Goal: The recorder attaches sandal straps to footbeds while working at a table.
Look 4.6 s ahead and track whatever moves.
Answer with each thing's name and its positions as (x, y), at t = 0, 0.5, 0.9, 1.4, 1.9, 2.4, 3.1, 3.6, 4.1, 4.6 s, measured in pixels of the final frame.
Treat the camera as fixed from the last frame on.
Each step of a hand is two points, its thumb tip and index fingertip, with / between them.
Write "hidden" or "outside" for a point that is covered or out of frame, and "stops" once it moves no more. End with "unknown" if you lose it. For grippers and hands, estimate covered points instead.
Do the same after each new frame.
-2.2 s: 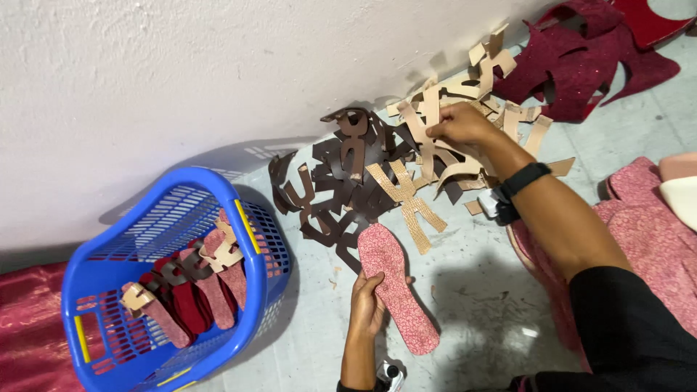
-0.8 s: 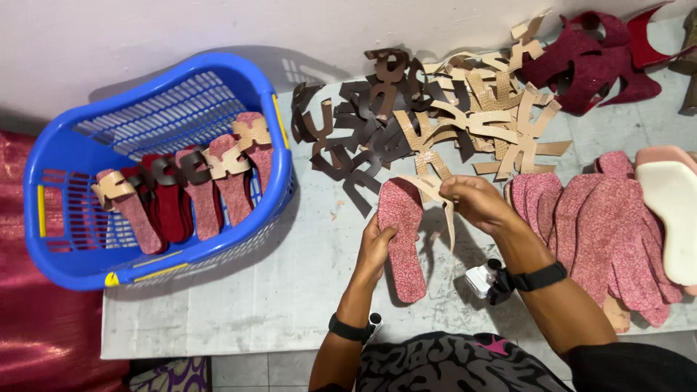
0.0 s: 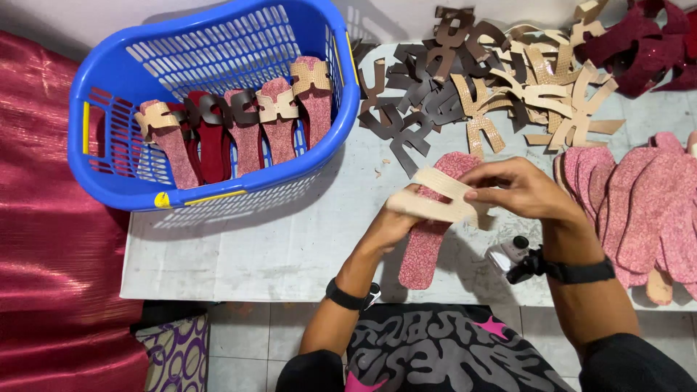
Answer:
pink patterned footbed: (430, 225) (432, 217) (435, 221) (441, 222) (453, 222) (450, 232) (449, 226) (433, 223) (429, 218) (420, 205)
beige H-shaped sandal strap: (452, 203) (446, 191) (454, 197) (455, 191) (473, 192) (461, 202) (455, 199) (439, 196) (432, 192) (430, 185)
left hand: (432, 208)/(436, 192) (426, 211)/(428, 197) (429, 215)/(431, 206) (434, 213)/(439, 201) (409, 206)/(400, 204) (444, 195)/(437, 175) (441, 194)/(437, 173) (430, 192)/(430, 173) (419, 188)/(418, 172) (407, 179)/(404, 168)
right hand: (470, 200)/(461, 188) (455, 185)/(453, 172) (461, 187)/(457, 178) (463, 185)/(462, 172) (477, 185)/(479, 175) (463, 199)/(466, 186) (461, 195)/(464, 183) (445, 191)/(449, 181) (443, 192)/(441, 177) (465, 171)/(472, 151)

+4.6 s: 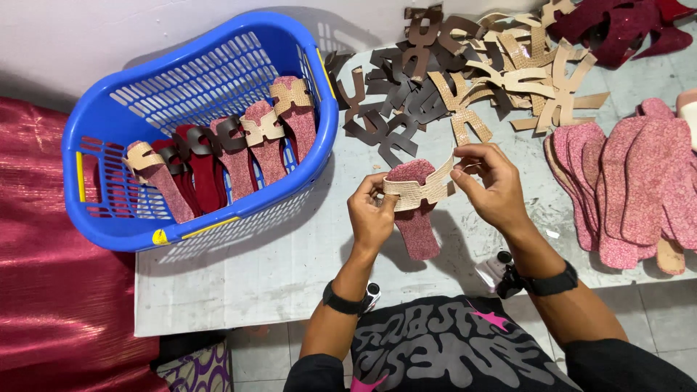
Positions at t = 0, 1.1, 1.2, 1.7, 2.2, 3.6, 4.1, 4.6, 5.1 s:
pink patterned footbed: (414, 212) (418, 198) (418, 198) (422, 214) (426, 228) (424, 241) (431, 247) (435, 244) (440, 259)
beige H-shaped sandal strap: (420, 192) (421, 205) (421, 205) (430, 209) (438, 212) (437, 222) (436, 223) (435, 224) (430, 237)
left hand: (397, 188)/(394, 177) (403, 194)/(401, 184) (404, 194)/(401, 183) (415, 196)/(413, 184) (425, 204)/(425, 189) (420, 211)/(419, 200) (415, 218)/(420, 204) (404, 204)/(420, 200) (420, 223)/(422, 216)
right hand: (453, 174)/(457, 154) (450, 187)/(437, 172) (451, 189)/(437, 176) (443, 197)/(437, 189) (446, 198)/(441, 194) (441, 206)/(436, 202) (439, 206)/(435, 206) (438, 207)/(435, 204) (428, 222)/(436, 206)

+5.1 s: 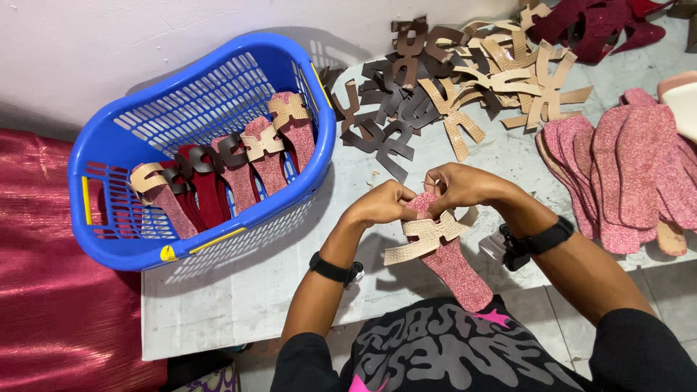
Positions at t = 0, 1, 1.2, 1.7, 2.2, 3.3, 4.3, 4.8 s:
pink patterned footbed: (444, 253) (449, 228) (449, 223) (445, 210) (432, 210) (449, 224) stops
beige H-shaped sandal strap: (432, 232) (418, 211) (416, 208) (417, 202) (418, 203) (426, 210) stops
left hand: (422, 219)/(423, 213) (401, 202)/(404, 191) (398, 204)/(401, 189) (399, 201)/(401, 189) (398, 206)/(399, 199) (408, 208)/(410, 199) (411, 207)/(414, 197) (414, 211)/(416, 205)
right hand: (430, 217)/(436, 201) (463, 150)/(462, 145) (452, 189)/(448, 170) (439, 200)/(434, 169) (435, 206)/(433, 179) (441, 209)/(428, 198) (445, 211)/(433, 203) (445, 213)/(435, 208)

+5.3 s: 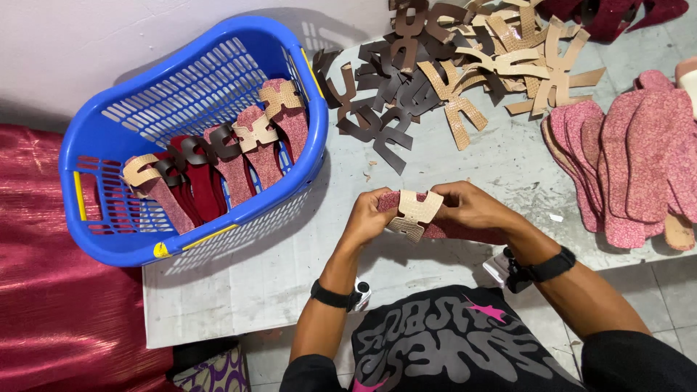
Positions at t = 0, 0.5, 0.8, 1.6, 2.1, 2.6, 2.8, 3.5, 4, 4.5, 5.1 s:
pink patterned footbed: (440, 221) (451, 220) (451, 222) (450, 224) (451, 226) (449, 227) (450, 228) (450, 232) (490, 234) (546, 227) (575, 182)
beige H-shaped sandal strap: (415, 213) (425, 212) (425, 212) (425, 218) (425, 218) (424, 218) (425, 220) (425, 224) (462, 225) (520, 220) (526, 197)
left hand: (402, 210)/(404, 205) (410, 202)/(414, 203) (410, 203)/(412, 201) (411, 211)/(414, 200) (410, 209)/(415, 203) (409, 206)/(415, 195) (411, 210)/(415, 200) (414, 216)/(416, 206) (446, 216)/(452, 203) (507, 212)/(508, 204) (499, 195)/(501, 189)
right hand: (428, 210)/(421, 207) (440, 210)/(430, 204) (436, 209)/(430, 208) (439, 216)/(428, 207) (439, 215)/(429, 207) (441, 215)/(429, 208) (442, 212)/(439, 211) (439, 219)/(431, 218) (480, 234)/(474, 230) (540, 227)/(528, 224) (566, 242)/(568, 202)

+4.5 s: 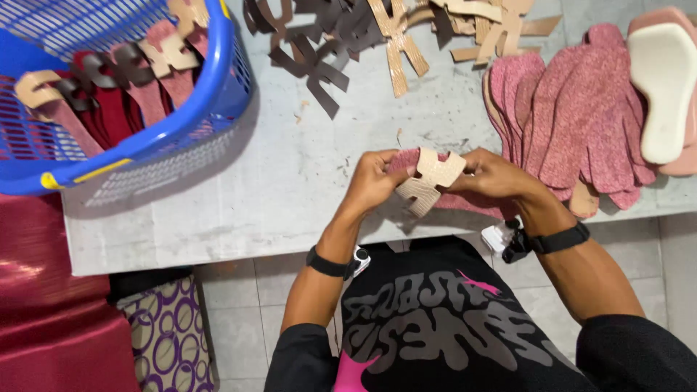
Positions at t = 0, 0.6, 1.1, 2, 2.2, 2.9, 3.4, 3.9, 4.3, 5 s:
pink patterned footbed: (453, 188) (478, 142) (479, 153) (491, 158) (483, 155) (491, 152) (483, 132) (439, 141) (388, 148) (332, 137)
beige H-shaped sandal strap: (430, 179) (429, 155) (431, 160) (437, 162) (432, 163) (435, 155) (424, 156) (383, 160) (338, 165) (290, 158)
left hand: (413, 170)/(418, 162) (409, 151)/(412, 145) (411, 158)/(417, 153) (414, 162)/(422, 159) (410, 164)/(416, 160) (412, 157)/(419, 153) (407, 159)/(406, 142) (368, 168)/(365, 155) (325, 172)/(321, 160) (276, 166)/(271, 157)
right hand: (451, 188)/(442, 184) (454, 205)/(458, 163) (452, 205)/(461, 168) (471, 183)/(467, 172) (466, 185)/(462, 174) (469, 177)/(469, 171) (462, 176)/(458, 163) (417, 174)/(409, 179) (361, 181)/(360, 162) (315, 171)/(314, 156)

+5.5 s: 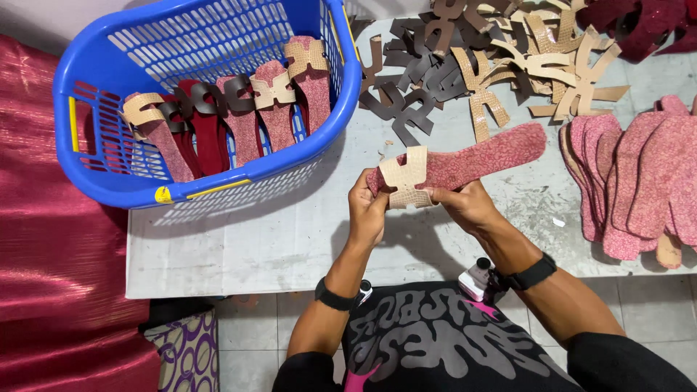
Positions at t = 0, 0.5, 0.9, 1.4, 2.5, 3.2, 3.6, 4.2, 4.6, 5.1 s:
pink patterned footbed: (457, 164) (439, 154) (443, 157) (449, 156) (463, 164) (499, 172) (519, 175) (569, 188) (565, 200) (573, 186)
beige H-shaped sandal strap: (406, 179) (391, 168) (393, 171) (401, 172) (411, 177) (445, 181) (465, 186) (519, 200) (518, 214) (524, 200)
left hand: (393, 185)/(392, 174) (378, 175)/(375, 165) (380, 177)/(379, 165) (387, 178)/(386, 167) (397, 182)/(395, 173) (431, 186)/(430, 177) (452, 190)/(449, 184) (511, 206)/(507, 201) (506, 226)/(502, 213) (513, 219)/(507, 203)
right hand: (427, 189)/(423, 166) (420, 182)/(417, 173) (416, 180)/(409, 157) (422, 171)/(413, 154) (438, 181)/(429, 161) (471, 193)/(464, 178) (485, 202)/(479, 180) (540, 212)/(531, 207) (541, 224)/(533, 215) (549, 210)/(544, 206)

